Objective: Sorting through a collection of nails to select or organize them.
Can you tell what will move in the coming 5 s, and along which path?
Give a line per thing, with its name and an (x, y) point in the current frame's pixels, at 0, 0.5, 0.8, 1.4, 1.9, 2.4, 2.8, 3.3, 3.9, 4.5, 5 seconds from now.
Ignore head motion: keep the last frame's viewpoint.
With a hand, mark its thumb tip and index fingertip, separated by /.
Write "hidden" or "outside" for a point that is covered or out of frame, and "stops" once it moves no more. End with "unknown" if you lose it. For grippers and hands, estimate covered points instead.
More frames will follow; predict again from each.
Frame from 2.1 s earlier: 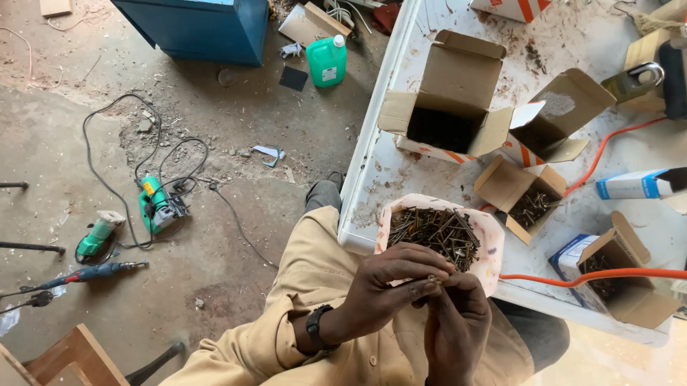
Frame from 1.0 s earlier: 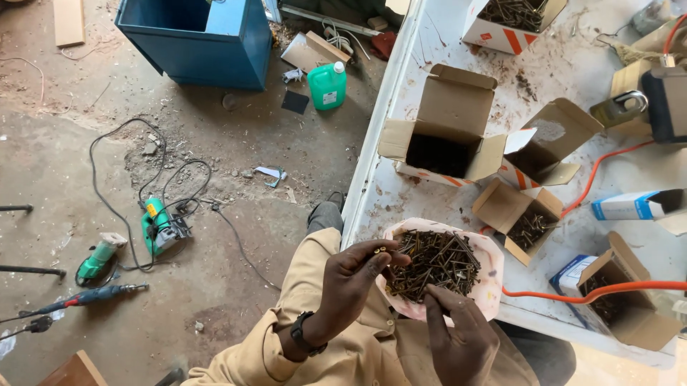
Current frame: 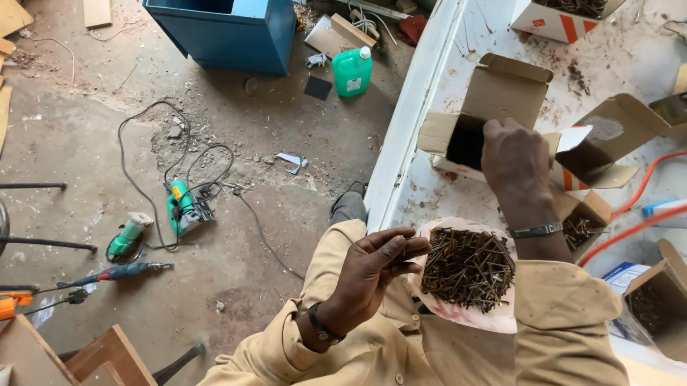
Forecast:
small bunch of brass screws: (428, 255) (433, 257) (467, 231) hidden hidden hidden hidden hidden hidden hidden hidden
left hand: (402, 241)/(412, 232) (417, 241)/(428, 230) (457, 243)/(467, 225) (469, 255)/(475, 237) (464, 263)/(472, 242) (407, 235)/(417, 230) (391, 216)/(392, 244) (417, 241)/(407, 257) stops
right hand: (495, 131)/(497, 150) (525, 164)/(522, 167) (498, 247)/(499, 244) (483, 270)/(484, 264) (475, 277)/(479, 272) (524, 186)/(543, 172) (488, 292)/(491, 279) (454, 264)/(454, 245) (467, 260)/(468, 242) (488, 259)/(480, 249) (467, 264)/(468, 263)

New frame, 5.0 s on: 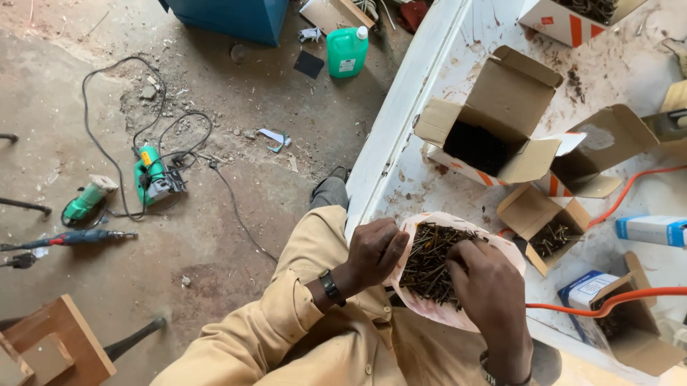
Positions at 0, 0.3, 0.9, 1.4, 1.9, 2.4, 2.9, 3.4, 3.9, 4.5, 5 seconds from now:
small bunch of dark nails: hidden hidden hidden (497, 265) hidden hidden hidden (491, 257) (477, 279) (465, 274) (462, 277)
right hand: (450, 259)/(451, 259) (451, 263)/(455, 259) (485, 277)/(483, 274) (507, 288)/(501, 256) (447, 239)/(446, 233) (454, 278)/(461, 268) (445, 272)/(454, 276) (512, 288)/(514, 302) (509, 261)/(491, 255) (488, 276)/(479, 251) (454, 303)/(479, 264)

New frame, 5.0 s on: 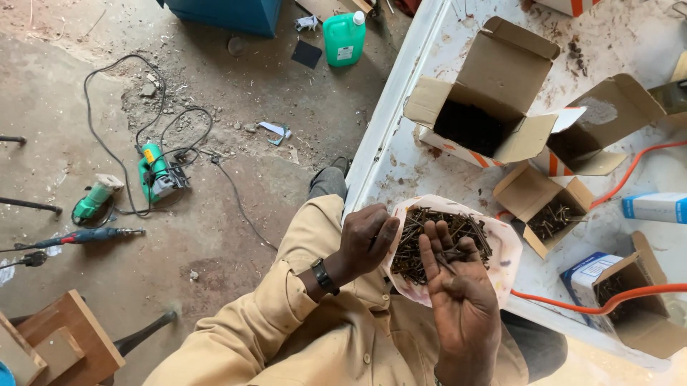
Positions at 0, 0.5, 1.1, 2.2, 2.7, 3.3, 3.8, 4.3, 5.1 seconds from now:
right hand: (440, 287)/(465, 246) (441, 292)/(462, 249) (433, 286)/(458, 246) (425, 266)/(423, 252) (446, 267)/(449, 261) (429, 228)/(429, 218) (456, 253)/(455, 246) (459, 263)/(454, 254) (465, 264)/(457, 258)

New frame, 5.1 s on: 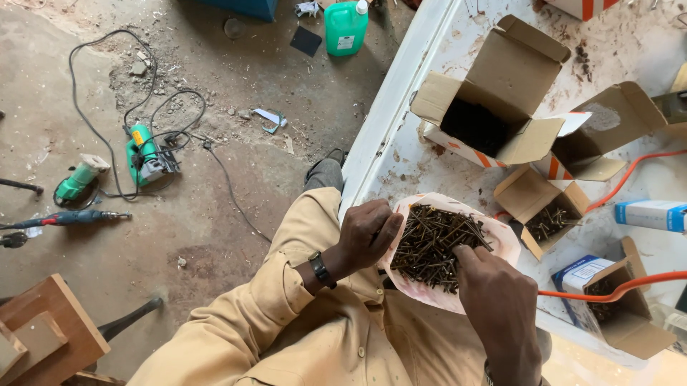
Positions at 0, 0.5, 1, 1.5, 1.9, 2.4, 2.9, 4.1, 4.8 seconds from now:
right hand: (468, 262)/(459, 256) (519, 280)/(506, 272) (435, 263)/(448, 249) (452, 248)/(455, 251) (452, 258)/(456, 245) (443, 242)/(442, 236) (440, 262)/(447, 247) (476, 271)/(487, 263) (456, 274)/(472, 269)

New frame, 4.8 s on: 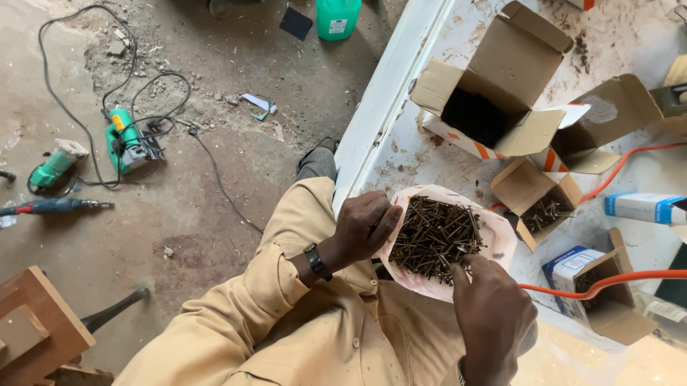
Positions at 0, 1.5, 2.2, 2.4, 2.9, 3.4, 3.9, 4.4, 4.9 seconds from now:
small bunch of dark nails: hidden (487, 278) hidden hidden hidden (503, 284) hidden hidden hidden
left hand: (396, 207)/(383, 221) (395, 208)/(379, 222) (394, 208)/(379, 221) (394, 208)/(378, 222) (396, 208)/(381, 224) (397, 206)/(380, 223) (405, 206)/(385, 225) (398, 203)/(384, 222) (457, 193)/(477, 157)
right hand: (453, 266)/(469, 260) (464, 263)/(468, 259) (511, 282)/(515, 278) (507, 279)/(512, 274) (516, 283)/(524, 275) (524, 289)/(522, 272) (468, 171)/(470, 159) (420, 239)/(431, 208) (433, 345)/(424, 335)

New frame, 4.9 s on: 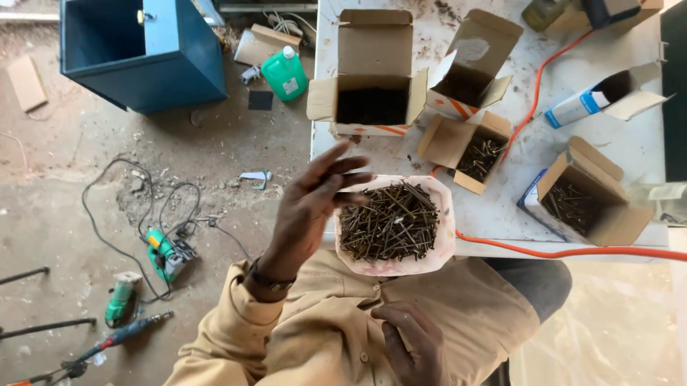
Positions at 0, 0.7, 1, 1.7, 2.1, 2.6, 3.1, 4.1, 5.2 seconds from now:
left hand: (340, 180)/(348, 146) (501, 143)/(494, 131) (413, 194)/(418, 168) (340, 268)/(336, 211) (338, 210)/(346, 163) (329, 203)/(340, 168) (333, 201)/(339, 168) stops
right hand: (385, 321)/(374, 315) (378, 341)/(372, 328) (421, 301)/(430, 283) (438, 218)/(444, 196) (409, 232)/(409, 221) (405, 222)/(412, 217) (401, 218)/(396, 212) (385, 236)/(384, 236) (408, 213)/(409, 207)

